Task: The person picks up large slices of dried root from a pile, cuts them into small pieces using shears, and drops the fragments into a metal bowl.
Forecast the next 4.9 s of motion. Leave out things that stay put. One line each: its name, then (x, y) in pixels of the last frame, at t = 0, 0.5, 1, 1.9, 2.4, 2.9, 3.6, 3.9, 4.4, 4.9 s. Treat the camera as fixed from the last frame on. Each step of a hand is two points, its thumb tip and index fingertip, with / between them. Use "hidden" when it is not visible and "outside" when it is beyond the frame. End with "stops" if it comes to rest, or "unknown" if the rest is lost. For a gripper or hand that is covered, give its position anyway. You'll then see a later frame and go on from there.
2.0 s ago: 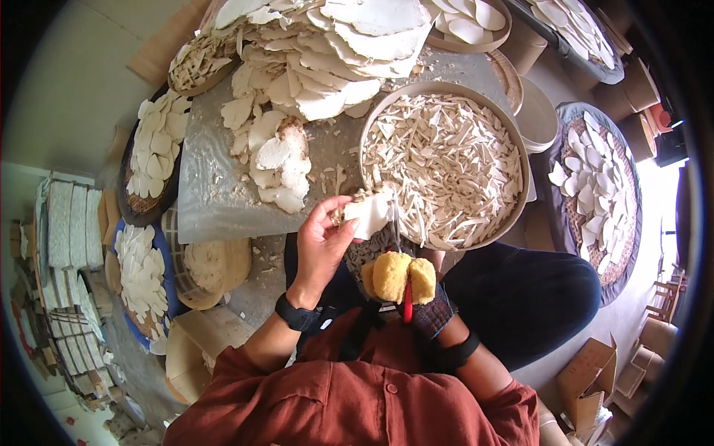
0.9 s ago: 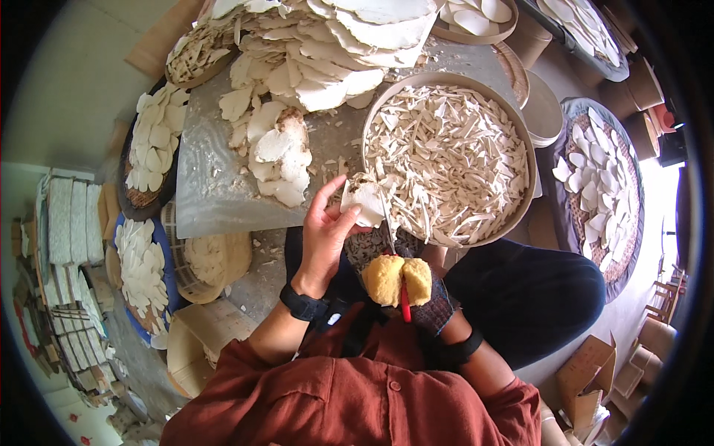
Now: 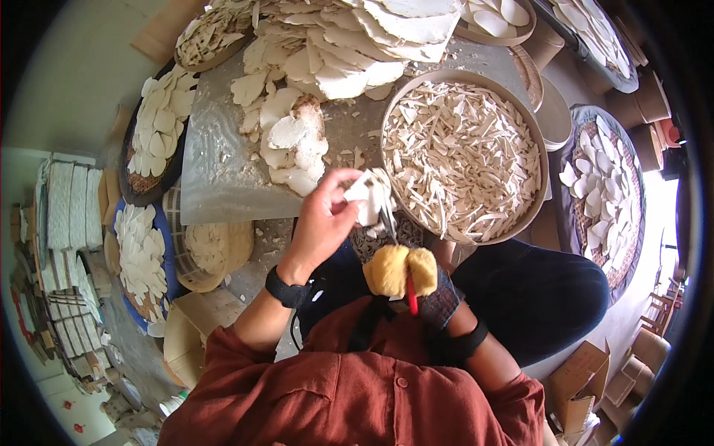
shears with yellow padded handles: (397, 248) (391, 245) (384, 251) (394, 324) (391, 323) (394, 319) (391, 319) (395, 319) (407, 316) (370, 299)
small ragged root slice: (367, 197) (359, 198) (348, 204) hidden hidden hidden hidden hidden hidden hidden
left hand: (362, 201)/(362, 174) (353, 199)/(352, 175) (344, 202)/(343, 180) (448, 177)/(448, 170) (434, 187)/(438, 172) (428, 180)/(425, 178) (479, 214)/(469, 210) (459, 221)/(451, 216) (469, 159)/(475, 120) (277, 146)/(292, 120)
right hand: (411, 258)/(387, 253) (387, 273)/(378, 253) (378, 288)/(380, 259) (394, 344)/(385, 313) (393, 338)/(383, 314) (398, 350)/(388, 314) (393, 326)/(386, 309) (396, 333)/(385, 311) (396, 344)/(389, 307) (377, 317)/(368, 288)

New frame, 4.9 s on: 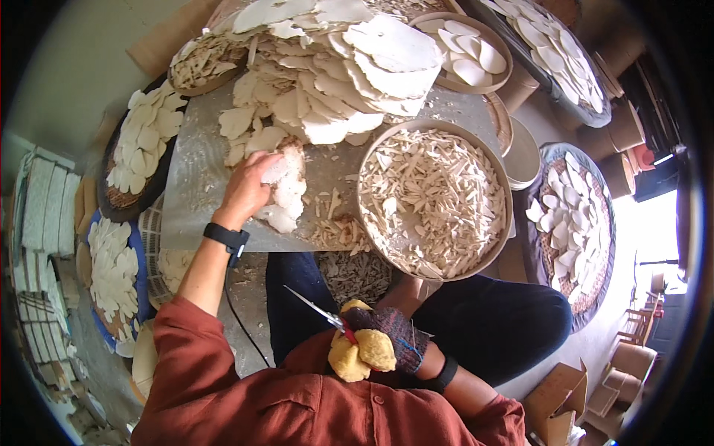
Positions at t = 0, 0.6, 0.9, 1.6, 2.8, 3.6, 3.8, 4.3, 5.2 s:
shears with yellow padded handles: (345, 330) (368, 280) (361, 275) (351, 268) (359, 264) (357, 271) (356, 270) (354, 274) (327, 317)
long irregular root slice: (274, 171) (332, 219) (327, 225) (314, 226) (330, 239) (326, 228) (329, 229) (334, 237) (169, 272)
left hand: (261, 182)/(278, 158) (315, 231)/(317, 215) (311, 225)/(306, 201) (315, 226)/(309, 202) (329, 241)/(329, 219) (324, 228)/(318, 205) (325, 227)/(318, 205) (329, 235)/(328, 217) (252, 221)/(251, 198)
right hand: (351, 347)/(343, 320) (396, 287)/(366, 281) (356, 304)/(346, 286) (343, 300)/(339, 283) (347, 296)/(341, 280) (346, 300)/(344, 284) (347, 300)/(344, 284) (346, 304)/(347, 290) (331, 329)/(321, 312)

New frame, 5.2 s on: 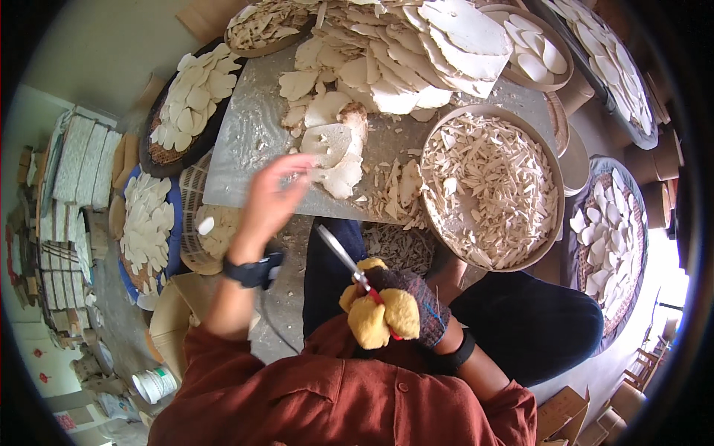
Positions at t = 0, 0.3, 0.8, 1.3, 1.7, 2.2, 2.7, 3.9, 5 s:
shears with yellow padded handles: (368, 290) (404, 282) (417, 255) (417, 255) (415, 255) (418, 257) (417, 250) (399, 289) (403, 273)
rough root slice offcut: (409, 183) (398, 171) (409, 200) (404, 197) (407, 204) (414, 198) (404, 195) (413, 194) hidden
left hand: (304, 182)/(305, 158) (401, 176)/(391, 163) (404, 204)/(396, 178) (400, 198)/(396, 174) (404, 208)/(405, 181) (401, 198)/(401, 184) (399, 195)/(397, 178) (404, 204)/(397, 198) (333, 163)/(321, 136)
right hand: (371, 303)/(363, 284) (397, 299)/(391, 274) (409, 274)/(401, 260) (400, 287)/(399, 268) (404, 283)/(396, 266) (407, 285)/(404, 268) (401, 286)/(401, 267) (386, 303)/(380, 283) (397, 296)/(396, 278)

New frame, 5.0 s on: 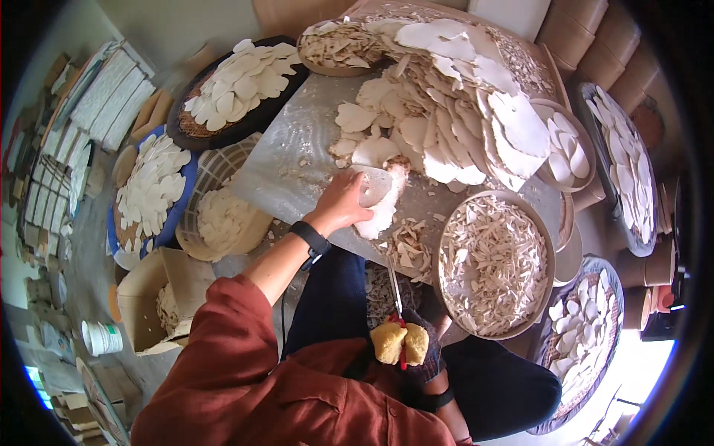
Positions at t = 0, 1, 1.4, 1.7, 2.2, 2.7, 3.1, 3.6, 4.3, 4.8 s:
shears with yellow padded handles: (399, 319) (420, 310) (416, 310) (415, 326) (410, 315) (405, 305) (428, 311) (431, 323) (432, 324) (437, 325)
large rounded root slice: (370, 185) (405, 274) (394, 273) (385, 256) (344, 225) (345, 252) (408, 271) (430, 269) (429, 263) (430, 281)
left hand: (368, 204)/(365, 176) (393, 276)/(390, 242) (387, 273)/(388, 243) (371, 254)/(383, 237) (333, 259)/(335, 245) (335, 257)/(326, 235) (401, 277)/(391, 245) (433, 276)/(430, 237) (437, 271)/(429, 233) (436, 285)/(441, 250)
right hand: (389, 338)/(391, 322) (407, 322)/(402, 307) (395, 333)/(406, 308) (388, 318)/(394, 295) (351, 290)/(358, 272) (393, 328)/(390, 311) (412, 328)/(408, 312) (407, 344)/(415, 328) stops

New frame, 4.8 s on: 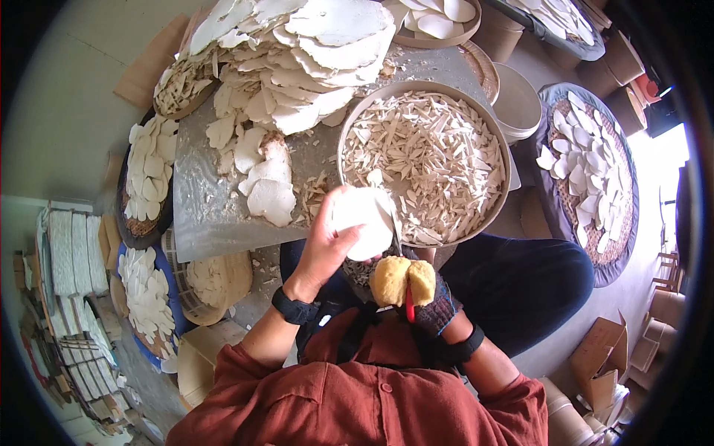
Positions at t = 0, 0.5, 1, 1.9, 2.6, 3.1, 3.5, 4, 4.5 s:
shears with yellow padded handles: (402, 258) (404, 259) (406, 266) (426, 270) (394, 289) (402, 294) (398, 265) (389, 263) (381, 269)
large rounded root slice: (361, 222) (363, 232) (355, 213) (386, 151) outside hidden hidden hidden hidden
small white root chip: (375, 177) (375, 177) (375, 177) (375, 177) (375, 177) (370, 199) (366, 218) (361, 214) (346, 218)
left hand: (361, 225)/(348, 188) (360, 231)/(358, 192) (350, 217)/(347, 190) (378, 147)/(391, 116) (265, 206)/(268, 200) (371, 178)/(370, 176) (359, 210)/(365, 208) (355, 220)/(350, 209) (339, 216)/(330, 210)
right hand: (386, 292)/(382, 270) (392, 288)/(389, 268) (394, 298)/(396, 275) (416, 295)/(412, 281) (389, 311)/(384, 296) (395, 303)/(387, 291) (404, 281)/(393, 266) (379, 289)/(380, 266) (372, 303)/(377, 277)

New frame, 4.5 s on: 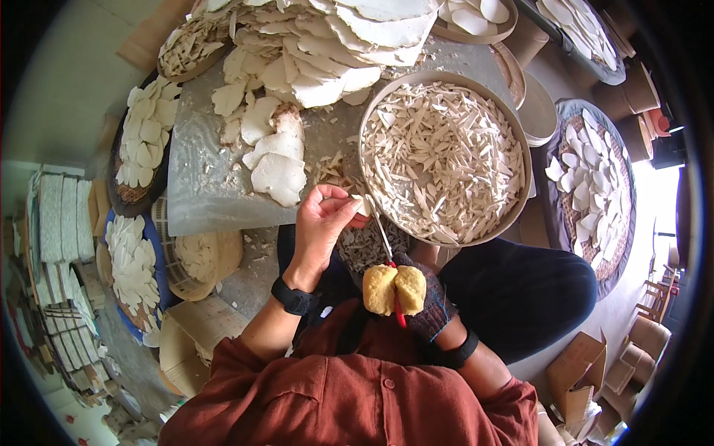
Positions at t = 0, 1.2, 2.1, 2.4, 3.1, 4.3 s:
shears with yellow padded handles: (392, 263) (384, 285) (400, 237) (411, 241) (403, 253) (391, 257)
broad fan-shaped root slice: (278, 177) (278, 177) (349, 189) (371, 197) (362, 207) (337, 199)
left hand: (355, 202)/(345, 194) (338, 210)/(342, 197) (319, 221)/(332, 201) (358, 218)/(334, 184) (357, 210)/(347, 185) (333, 202)/(309, 172)
right hand: (380, 298)/(386, 271) (380, 304)/(374, 287) (441, 242)/(387, 245) (439, 250)/(390, 242) (386, 291)/(384, 270) (379, 301)/(376, 274)

